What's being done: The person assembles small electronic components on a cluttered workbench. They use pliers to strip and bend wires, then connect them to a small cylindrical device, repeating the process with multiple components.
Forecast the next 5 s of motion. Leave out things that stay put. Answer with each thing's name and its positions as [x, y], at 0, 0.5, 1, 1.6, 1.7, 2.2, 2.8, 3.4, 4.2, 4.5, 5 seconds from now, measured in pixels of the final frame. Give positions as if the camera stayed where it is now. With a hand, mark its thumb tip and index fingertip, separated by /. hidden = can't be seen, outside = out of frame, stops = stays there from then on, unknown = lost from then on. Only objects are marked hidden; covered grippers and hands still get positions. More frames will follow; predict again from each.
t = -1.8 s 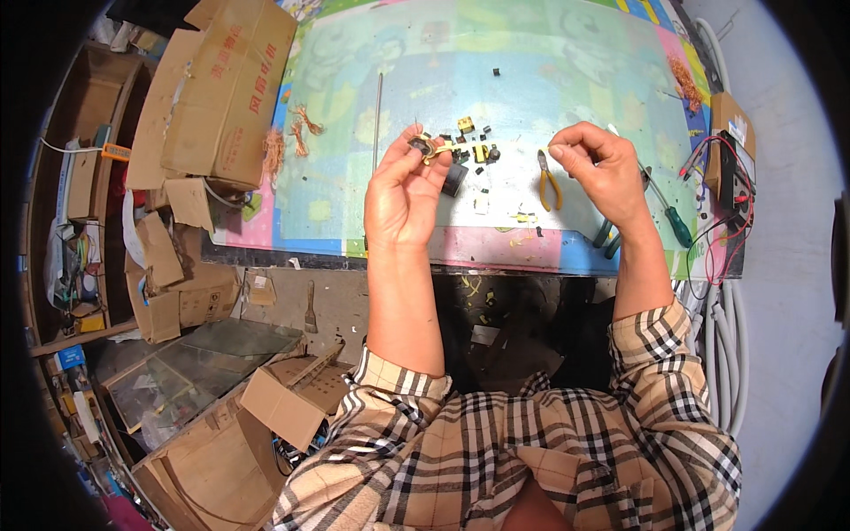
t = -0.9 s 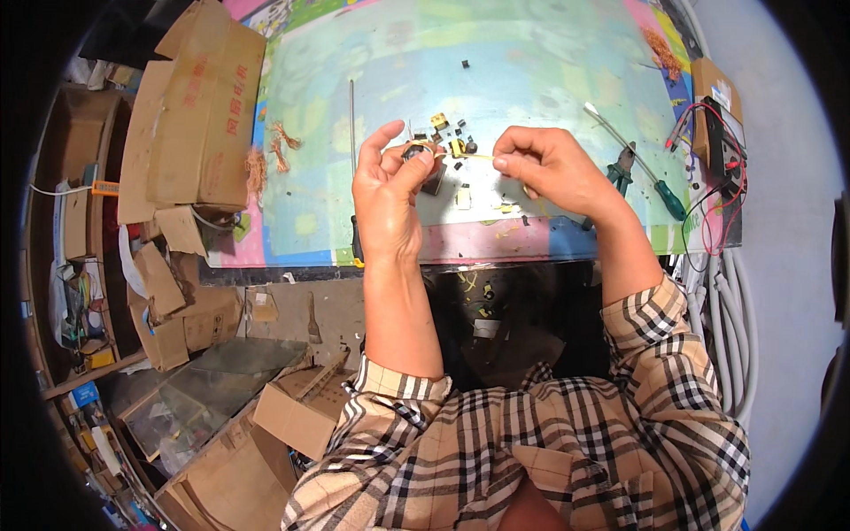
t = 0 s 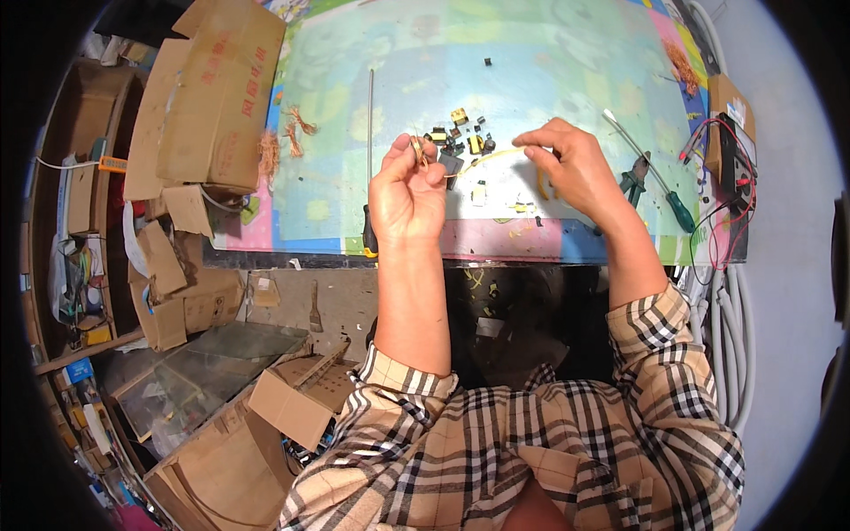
small round transformer bobbin with yellow tape: [420, 150] [430, 153] [394, 156] [350, 166] [355, 164] [441, 148] [466, 147] [436, 147] [437, 144] [462, 149] [433, 150]
strip of yellow insulating tape: [489, 157] [468, 171] [536, 122] [575, 173] [574, 326] hidden hidden hidden hidden hidden hidden
thin strand of copper wire: hidden hidden hidden hidden hidden hidden [508, 137] [541, 114] [515, 117] [513, 130] [511, 153]
left hand: [408, 149]/[402, 139] [425, 150]/[421, 142] [386, 152]/[379, 141] [344, 159]/[339, 151] [346, 158]/[342, 149] [432, 147]/[424, 135] [468, 151]/[465, 130] [437, 152]/[426, 136] [439, 149]/[430, 136] [469, 151]/[453, 138] [431, 151]/[413, 133]
right hand: [531, 153]/[525, 143] [480, 183]/[480, 166] [571, 108]/[569, 110] [592, 152]/[583, 151] [531, 297]/[518, 296] [483, 188]/[475, 149] [528, 129]/[527, 130] [602, 93]/[597, 99] [597, 115]/[596, 97] [499, 170]/[489, 141] [542, 138]/[546, 142]

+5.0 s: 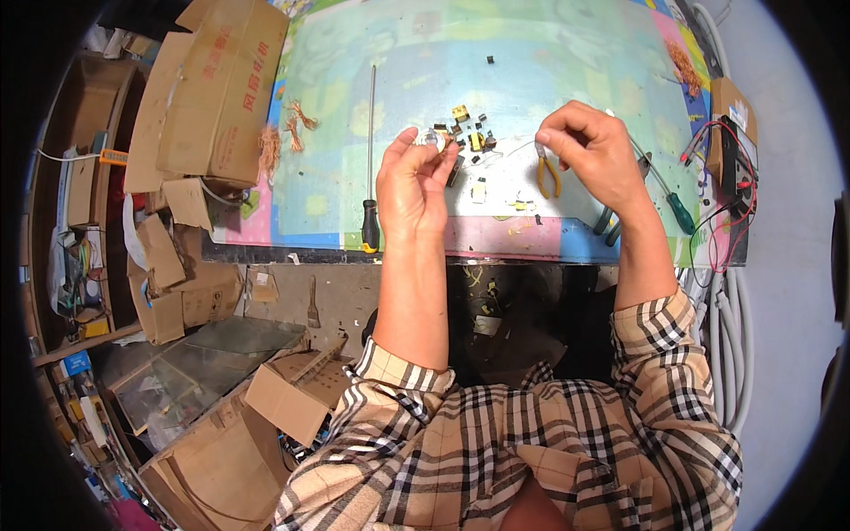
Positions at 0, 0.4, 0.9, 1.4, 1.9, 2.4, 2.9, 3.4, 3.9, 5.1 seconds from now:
small round transformer bobbin with yellow tape: [433, 146] [426, 146] [444, 155] [458, 145] [525, 252] [526, 246] [521, 258] [523, 226] [467, 209] hidden
thin strand of copper wire: [511, 150] [530, 124] [568, 100] [530, 99] hidden hidden hidden [627, 109] hidden [546, 116]
left hand: [432, 147]/[414, 129] [430, 148]/[426, 128] [434, 151]/[425, 127] [439, 152]/[427, 128] [423, 148]/[414, 131] [425, 144]/[422, 129] [480, 160]/[490, 149] [511, 174]/[510, 191] [471, 160]/[472, 163] [477, 164]/[477, 160]
right hand: [543, 135]/[546, 140] [568, 110]/[570, 113] [628, 84]/[624, 86] [606, 107]/[610, 88] [536, 169]/[534, 157] [543, 232]/[547, 228] [564, 119]/[551, 135] [687, 93]/[674, 84] [655, 105]/[667, 102] [574, 105]/[569, 117]

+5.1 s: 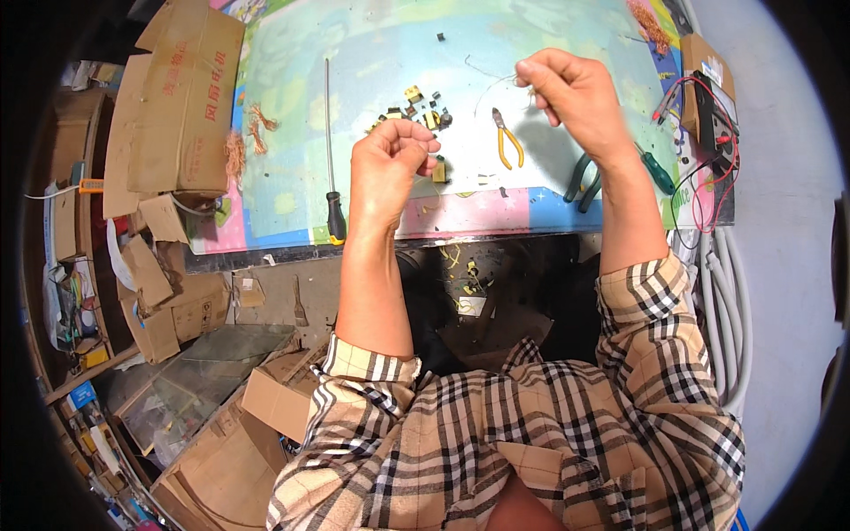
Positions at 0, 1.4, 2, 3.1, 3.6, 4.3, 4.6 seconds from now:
small round transformer bobbin with yellow tape: hidden [407, 141] [421, 145] [413, 124] [419, 132] [396, 123] [415, 121]
thin strand of copper wire: [491, 82] [548, 44] hidden [498, 75] [478, 80] [479, 76] [508, 65]
left hand: [427, 142]/[428, 138] [407, 129]/[403, 115] [438, 133]/[433, 114] [410, 131]/[401, 120] [425, 138]/[419, 115] [396, 124]/[396, 107] [422, 126]/[415, 101]
right hand: [520, 66]/[517, 81] [618, 42]/[609, 51] [467, 129]/[461, 105] [543, 69]/[545, 67] [508, 92]/[503, 67] [525, 76]/[521, 80] [566, 59]/[571, 43]

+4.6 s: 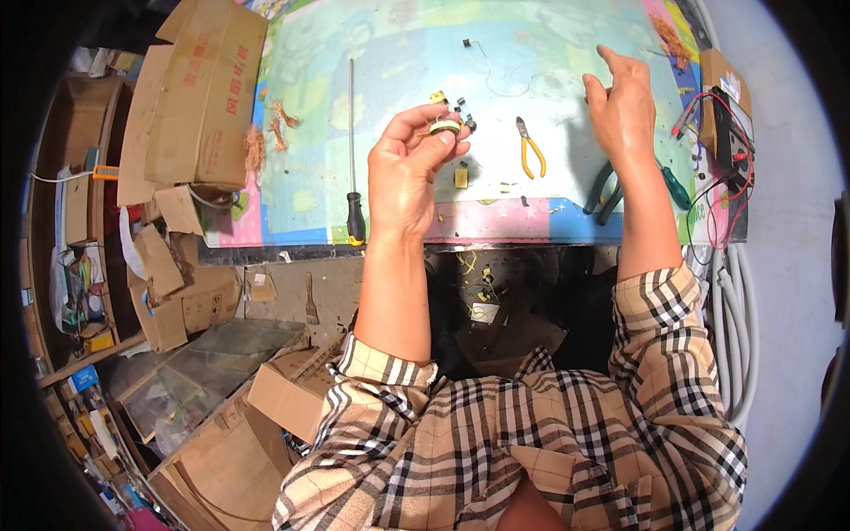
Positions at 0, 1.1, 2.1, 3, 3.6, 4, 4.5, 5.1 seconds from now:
small round transformer bobbin with yellow tape: [445, 127] [461, 132] [465, 135] [451, 128] [444, 127] [442, 123] [452, 127] [439, 125]
left hand: [449, 132]/[442, 107] [459, 142]/[445, 99] [463, 142]/[439, 86] [445, 133]/[438, 108] [441, 132]/[441, 114] [443, 128]/[440, 128] [450, 127]/[445, 135] [440, 127]/[435, 126]
right hand: [590, 72]/[595, 56] [490, 130]/[493, 122] [495, 135]/[487, 126] [490, 134]/[482, 124] [482, 136]/[478, 124] [484, 136]/[478, 127] [477, 131]/[474, 133] [488, 131]/[488, 136]

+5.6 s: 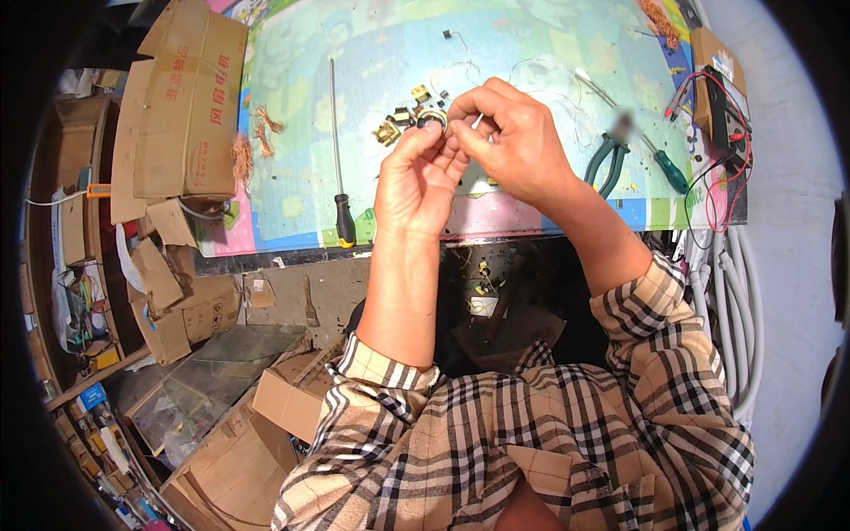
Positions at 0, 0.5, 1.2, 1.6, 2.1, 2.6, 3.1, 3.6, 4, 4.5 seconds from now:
small round transformer bobbin with yellow tape: [432, 122] [440, 129] [431, 123] [427, 126] [429, 119] [441, 121] [446, 135] [440, 126] [448, 127] [449, 127]
left hand: [431, 125]/[425, 129] [442, 131]/[426, 132] [427, 128]/[437, 121] [416, 122]/[440, 118] [413, 119]/[449, 112] [434, 123]/[452, 120] [434, 126]/[448, 121] [430, 118]/[434, 111] [439, 120]/[441, 112] [441, 119]/[440, 113]
right hand: [460, 127]/[461, 120] [468, 132]/[467, 126] [474, 120]/[473, 114] [470, 121]/[464, 112] [449, 144]/[456, 130] [463, 125]/[464, 118] [462, 122]/[459, 130] [466, 123]/[466, 118] [465, 127]/[470, 127] [468, 134]/[472, 128]

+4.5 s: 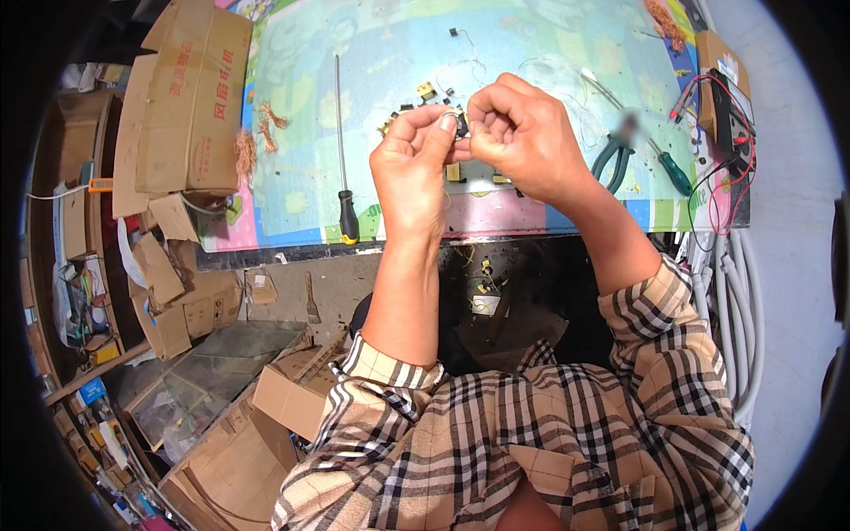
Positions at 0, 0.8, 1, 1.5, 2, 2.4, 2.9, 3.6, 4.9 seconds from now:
small round transformer bobbin with yellow tape: [457, 125] [456, 131] [454, 128] [416, 122] [453, 133] [402, 119] [455, 153] [391, 120] [464, 133]
left hand: [449, 117]/[448, 110] [449, 123]/[456, 119] [446, 125]/[449, 118] [410, 118]/[407, 114] [458, 138]/[461, 125] [402, 121]/[399, 111] [452, 157]/[458, 130] [395, 126]/[390, 119] [464, 143]/[456, 125]
right hand: [476, 132]/[479, 126] [479, 123]/[474, 116] [482, 123]/[477, 118] [461, 163]/[458, 157] [502, 92]/[491, 95] [484, 135]/[482, 140] [542, 68]/[530, 69] [536, 101]/[523, 101] [479, 133]/[480, 130]

